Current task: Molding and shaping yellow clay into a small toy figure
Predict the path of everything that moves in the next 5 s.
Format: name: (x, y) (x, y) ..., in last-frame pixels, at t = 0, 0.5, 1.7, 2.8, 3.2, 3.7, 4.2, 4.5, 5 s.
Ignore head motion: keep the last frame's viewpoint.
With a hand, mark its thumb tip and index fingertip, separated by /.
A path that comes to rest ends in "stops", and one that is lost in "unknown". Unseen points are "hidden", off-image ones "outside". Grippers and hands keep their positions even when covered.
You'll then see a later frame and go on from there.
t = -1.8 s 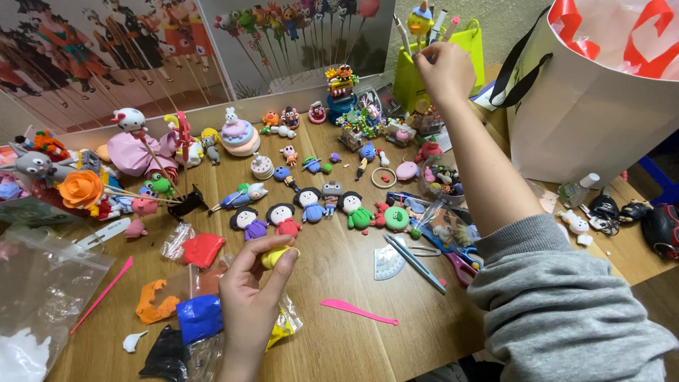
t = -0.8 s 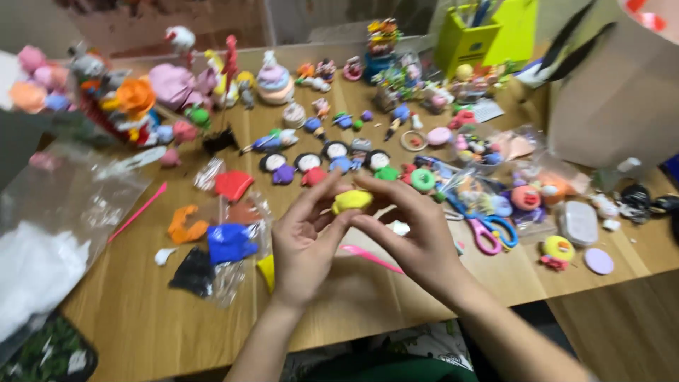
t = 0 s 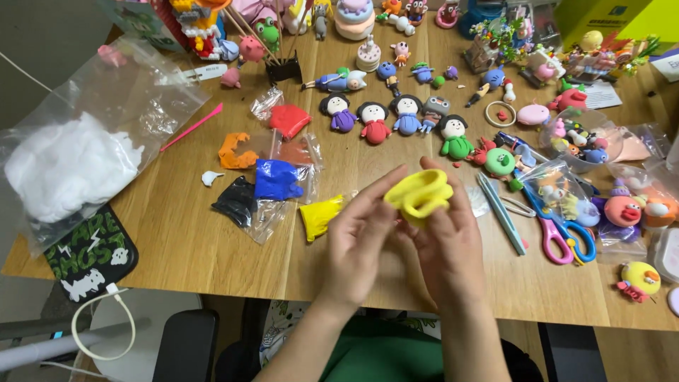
yellow clay lump: (420, 195) (425, 215) (396, 217) (407, 209) (446, 218) (399, 237) (412, 244) (367, 227) (362, 211)
small plastic bag of yellow clay: (321, 216) (321, 216) (321, 216) (321, 216) (321, 216) (334, 217) (336, 228) (328, 227) (339, 229)
left hand: (387, 206)/(400, 166) (379, 220)/(384, 204) (382, 218)/(392, 192) (382, 225)/(402, 184) (402, 237)/(368, 179) (352, 231)/(334, 187) (363, 244)/(347, 198) (339, 253)/(317, 206) (358, 244)/(347, 208)
right hand: (426, 201)/(427, 164) (453, 210)/(462, 202) (392, 227)/(406, 190) (447, 212)/(419, 173) (446, 210)/(450, 185) (406, 208)/(398, 194) (428, 211)/(404, 221) (364, 237)/(363, 216) (380, 234)/(375, 225)

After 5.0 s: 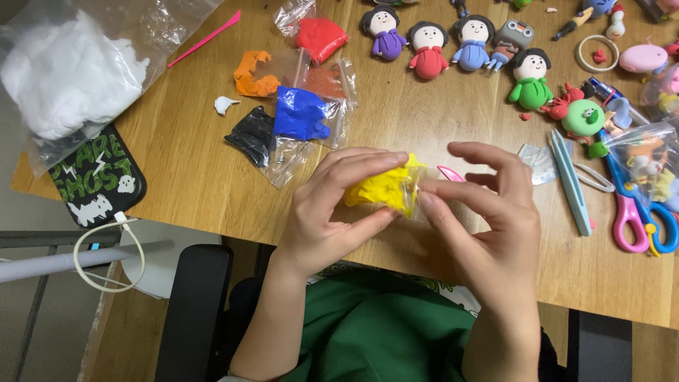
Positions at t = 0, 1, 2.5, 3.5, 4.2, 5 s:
small plastic bag of yellow clay: (384, 188) (351, 180) (359, 194) (352, 180) (360, 172) (340, 174)
pink plastic clay knife: (452, 176) (456, 198) (398, 202) (396, 184) (414, 179) (429, 174)
left hand: (398, 205)/(394, 160) (357, 204)/(350, 155) (359, 209)/(358, 200) (344, 181)/(366, 169) (340, 174)/(358, 148) (349, 188)/(353, 145)
right hand: (427, 196)/(423, 185) (470, 210)/(481, 202) (414, 203)/(398, 205) (413, 191)/(407, 192) (430, 183)/(408, 185) (441, 189)/(441, 183)

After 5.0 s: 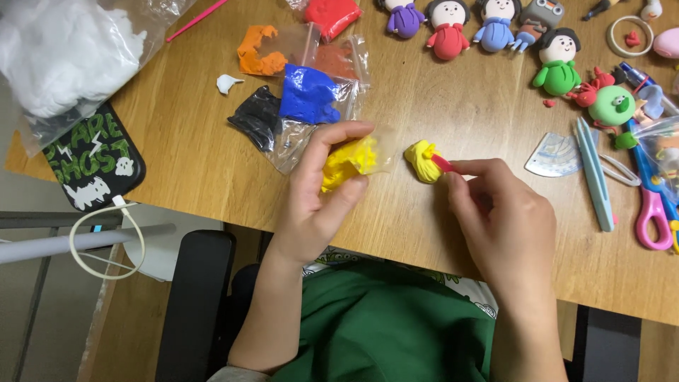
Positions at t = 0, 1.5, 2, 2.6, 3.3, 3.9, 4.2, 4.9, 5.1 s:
yellow clay lump: (423, 161) (423, 161) (423, 161) (423, 161) (423, 161) (423, 174) (521, 201) (533, 184) (524, 194)
small plastic bag of yellow clay: (351, 161) (353, 157) (354, 155) (356, 155) (369, 155) (340, 152) stops
pink plastic clay knife: (442, 163) (431, 174) (423, 167) (441, 165) (509, 184) (496, 155) stops
left hand: (360, 176)/(365, 131) (370, 169)/(368, 120) (367, 167)/(366, 120) (367, 167)/(366, 120) (381, 174)/(379, 133) (415, 192)/(414, 140) (471, 181)/(484, 144) (468, 181)/(507, 128) (454, 190)/(499, 153)
right hand: (454, 180)/(455, 173) (440, 191)/(440, 198) (435, 193)/(428, 174) (463, 193)/(447, 171) (504, 188)/(509, 183) (428, 184)/(436, 178) (503, 176)/(524, 158) (489, 176)/(481, 176) (496, 164)/(476, 179)

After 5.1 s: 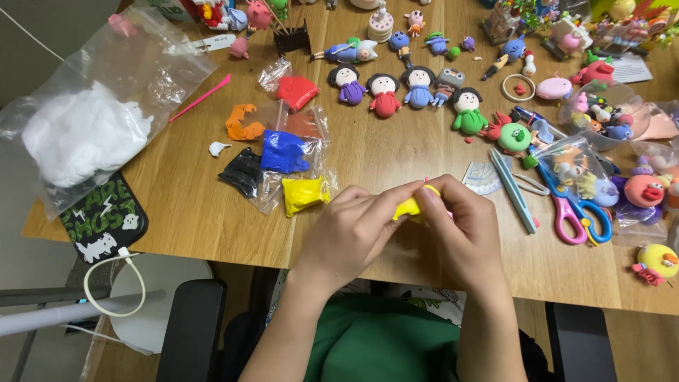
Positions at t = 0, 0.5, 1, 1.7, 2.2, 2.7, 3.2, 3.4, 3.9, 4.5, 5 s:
yellow clay lump: (414, 203) (421, 189) (431, 182) (419, 177) (401, 195) (421, 192) (409, 201) (411, 204) (421, 203) (399, 201) (405, 200)
left hand: (397, 215)/(419, 183) (405, 189)/(420, 140) (402, 186)/(404, 176) (408, 213)/(412, 140) (390, 184)/(401, 169) (420, 214)/(419, 182) (391, 196)/(387, 204) (400, 204)/(397, 195) (429, 232)/(421, 216) (388, 224)/(392, 215) (400, 205)/(395, 207)
right hand: (423, 191)/(413, 206) (439, 186)/(426, 161) (448, 182)/(452, 176) (431, 189)/(441, 156) (392, 209)/(407, 169) (423, 196)/(426, 198) (437, 211)/(415, 167) (418, 214)/(413, 159) (432, 195)/(393, 170) (409, 207)/(408, 183) (400, 207)/(410, 191)

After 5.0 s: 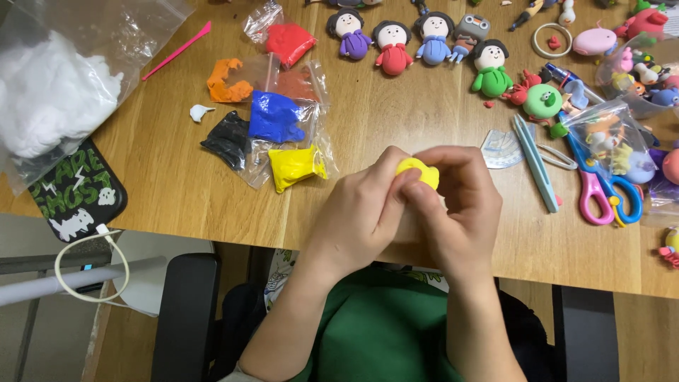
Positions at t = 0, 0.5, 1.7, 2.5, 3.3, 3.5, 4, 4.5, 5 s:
yellow clay lump: (418, 173) (456, 164) (413, 155) (424, 166) (433, 120) (436, 139) (423, 148) (433, 167) (477, 142)
left hand: (411, 179)/(405, 180) (365, 151)/(373, 182) (430, 195)/(426, 118) (403, 213)/(422, 106) (390, 160)/(390, 96) (419, 165)/(429, 109) (439, 175)/(428, 121) (427, 183)/(414, 133) (392, 152)/(393, 127)
right hand: (410, 180)/(423, 162) (573, 147)/(556, 153) (408, 174)/(434, 170) (416, 179)/(428, 155) (498, 183)/(481, 138) (433, 172)/(439, 148) (441, 160)/(438, 135) (437, 176)/(441, 147) (564, 147)/(569, 136)

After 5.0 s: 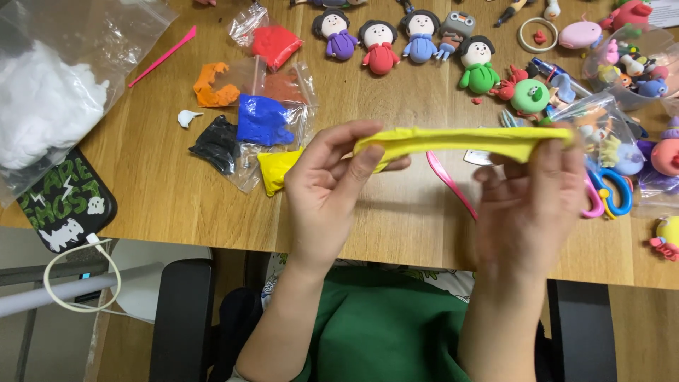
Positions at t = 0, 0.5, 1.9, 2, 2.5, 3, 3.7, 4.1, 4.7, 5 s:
yellow clay lump: (462, 141) (431, 151) (424, 124) (427, 125) (423, 122) (420, 134) (454, 148) (411, 135) (451, 133) (417, 115)
left hand: (376, 154)/(377, 129) (408, 161)/(411, 137) (410, 132)/(421, 112) (410, 131)/(420, 111) (376, 120)/(401, 104) (422, 140)/(434, 107) (410, 153)/(430, 146) (382, 138)/(402, 86) (379, 128)/(402, 125) (414, 143)/(408, 81)
right hand: (548, 144)/(554, 132) (438, 159)/(449, 138) (430, 143)/(434, 117) (429, 143)/(437, 123) (475, 150)/(462, 143) (428, 157)/(432, 143) (496, 130)/(484, 141) (420, 161)/(417, 115) (517, 133)/(521, 126) (423, 153)/(419, 133)

